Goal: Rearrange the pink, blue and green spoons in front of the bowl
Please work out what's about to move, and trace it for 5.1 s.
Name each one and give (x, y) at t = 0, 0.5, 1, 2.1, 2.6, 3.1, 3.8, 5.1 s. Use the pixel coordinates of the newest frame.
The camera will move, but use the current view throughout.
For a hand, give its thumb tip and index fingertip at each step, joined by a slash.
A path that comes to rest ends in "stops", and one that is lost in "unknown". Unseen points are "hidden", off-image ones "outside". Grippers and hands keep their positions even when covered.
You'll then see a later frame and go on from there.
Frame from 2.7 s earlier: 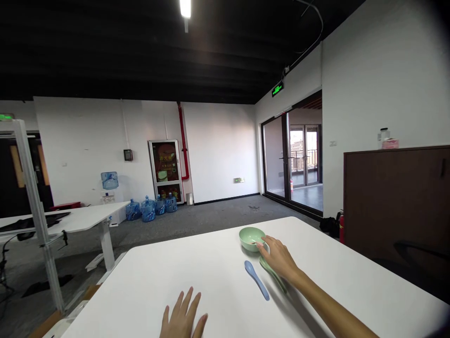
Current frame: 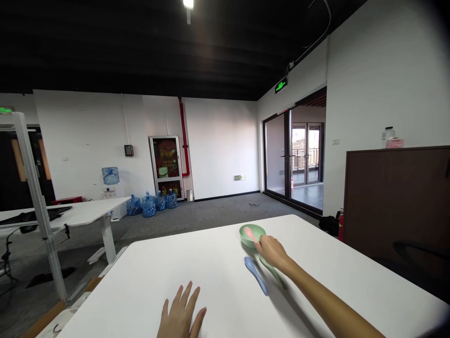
pink spoon: (252, 237) (246, 266) (245, 274) (247, 278) stops
blue spoon: (255, 274) (255, 274) (255, 274) (253, 268) (264, 260) (289, 259) (290, 260) (295, 266)
right hand: (259, 242)/(261, 251) (254, 272)/(255, 283) (254, 281)/(254, 291) (259, 271)/(258, 276) (271, 267)/(269, 270) (300, 263)/(295, 265) (300, 265)/(297, 268) (265, 277)/(265, 261)

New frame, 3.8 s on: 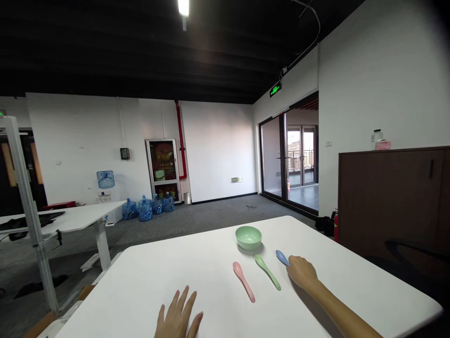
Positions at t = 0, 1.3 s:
right hand: (295, 265)/(292, 269) (261, 278)/(261, 262)

